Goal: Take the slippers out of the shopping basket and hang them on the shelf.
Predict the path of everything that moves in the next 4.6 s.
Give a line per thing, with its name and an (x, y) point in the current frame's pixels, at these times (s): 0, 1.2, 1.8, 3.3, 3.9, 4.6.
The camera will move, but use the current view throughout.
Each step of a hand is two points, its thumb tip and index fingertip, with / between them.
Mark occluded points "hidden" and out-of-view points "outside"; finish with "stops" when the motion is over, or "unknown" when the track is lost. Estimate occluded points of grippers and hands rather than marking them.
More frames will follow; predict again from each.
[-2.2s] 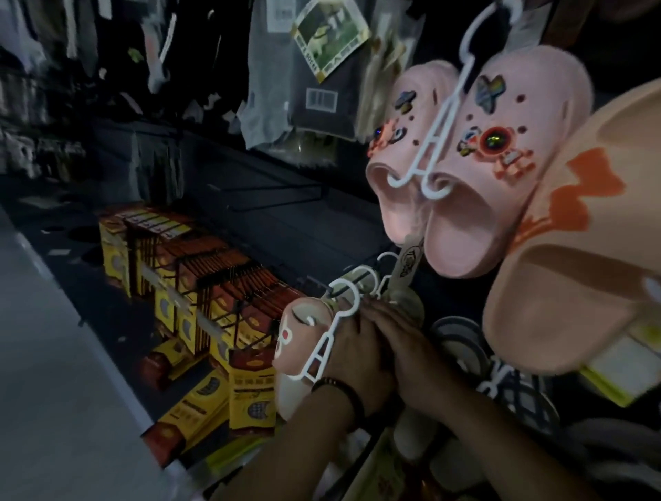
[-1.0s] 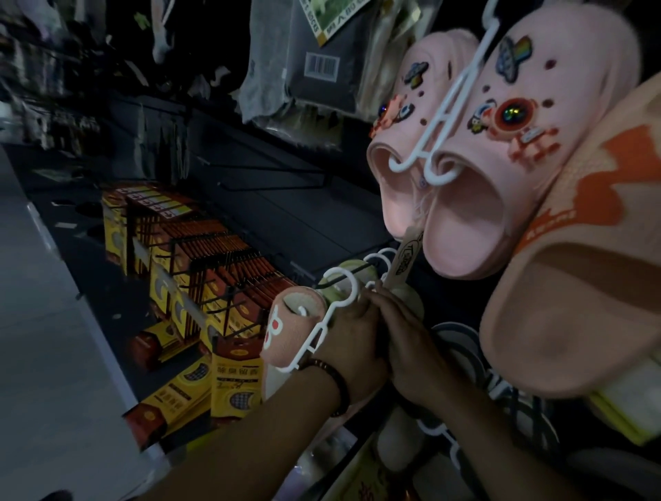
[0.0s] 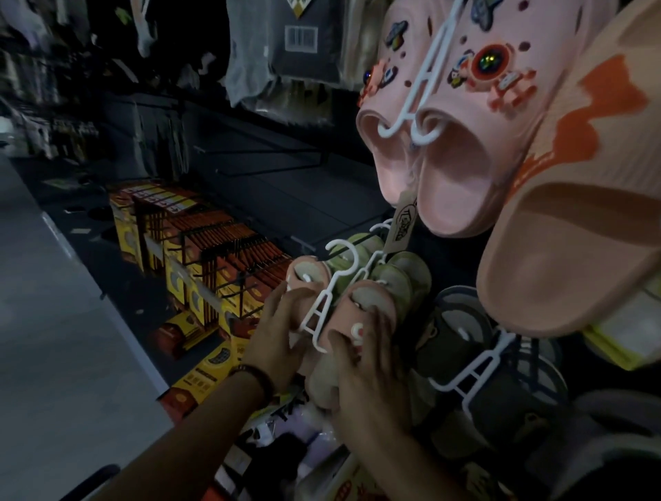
pink and cream bunny slippers: (330, 322) (329, 333) (335, 323) (420, 353) stops
left hand: (311, 332)/(311, 289) (296, 324)/(317, 281) (288, 314)/(308, 268) outside/(516, 447) unknown
right hand: (332, 388)/(329, 341) (320, 360)/(340, 326) (338, 366)/(348, 320) outside/(555, 426) unknown

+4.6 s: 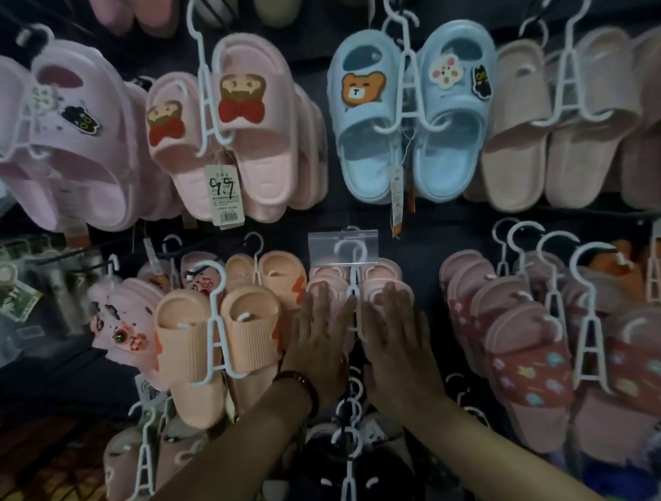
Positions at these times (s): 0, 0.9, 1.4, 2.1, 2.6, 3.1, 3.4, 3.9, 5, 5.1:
orange ribbed slippers: (217, 349) (217, 349) (217, 349) (226, 343) (241, 332) (250, 324) (255, 318) (259, 309) (251, 308) (251, 308)
pink clogs with astronaut charms: (126, 325) (126, 325) (126, 325) (126, 325) (126, 325) (126, 325) (126, 325) (126, 325) (124, 311) (128, 310)
left hand: (347, 357)/(348, 294) (364, 336)/(356, 280) (348, 344)/(341, 296) (202, 395)/(181, 320) (216, 376)/(215, 304) (233, 355)/(226, 289) (239, 340)/(237, 281) (239, 335)/(238, 283) (88, 339)/(90, 317) (96, 334)/(93, 306)
right hand: (369, 358)/(371, 300) (362, 337)/(367, 282) (352, 333)/(360, 289) (218, 384)/(217, 324) (261, 342)/(247, 305) (270, 339)/(260, 295) (269, 334)/(262, 289) (270, 318)/(258, 274) (90, 377)/(81, 340) (91, 375)/(85, 341)

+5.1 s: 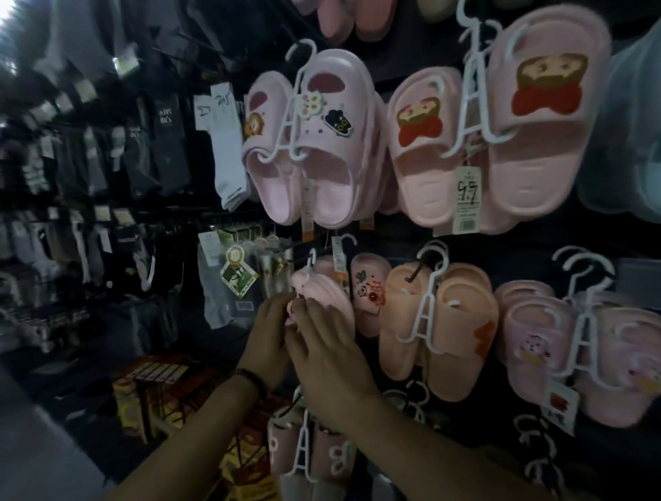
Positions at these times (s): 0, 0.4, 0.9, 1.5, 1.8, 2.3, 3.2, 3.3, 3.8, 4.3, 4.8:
pink clogs with astronaut charms: (317, 302) (328, 307) (340, 302) (337, 303) (336, 294) (339, 309) stops
pink slippers with red bow character: (491, 122) (491, 122) (491, 122) (491, 122) (491, 122) (491, 122) (471, 130) (470, 126) (489, 123) (480, 133) (480, 133)
left hand: (299, 321)/(298, 294) (309, 306)/(312, 276) (334, 301)/(334, 270) (335, 298)/(328, 270) (333, 291)/(341, 288) (420, 193)/(415, 151) (465, 133)/(462, 80) (465, 125)/(463, 74) (417, 135)/(433, 85) (282, 143)/(274, 112) (317, 158)/(302, 126)
right hand: (300, 359)/(296, 327) (312, 344)/(317, 302) (345, 310)/(347, 288) (337, 319)/(344, 288) (336, 334)/(338, 290) (451, 230)/(448, 179) (469, 122)/(490, 64) (468, 114)/(488, 65) (427, 115)/(438, 77) (292, 171)/(293, 103) (310, 175)/(319, 121)

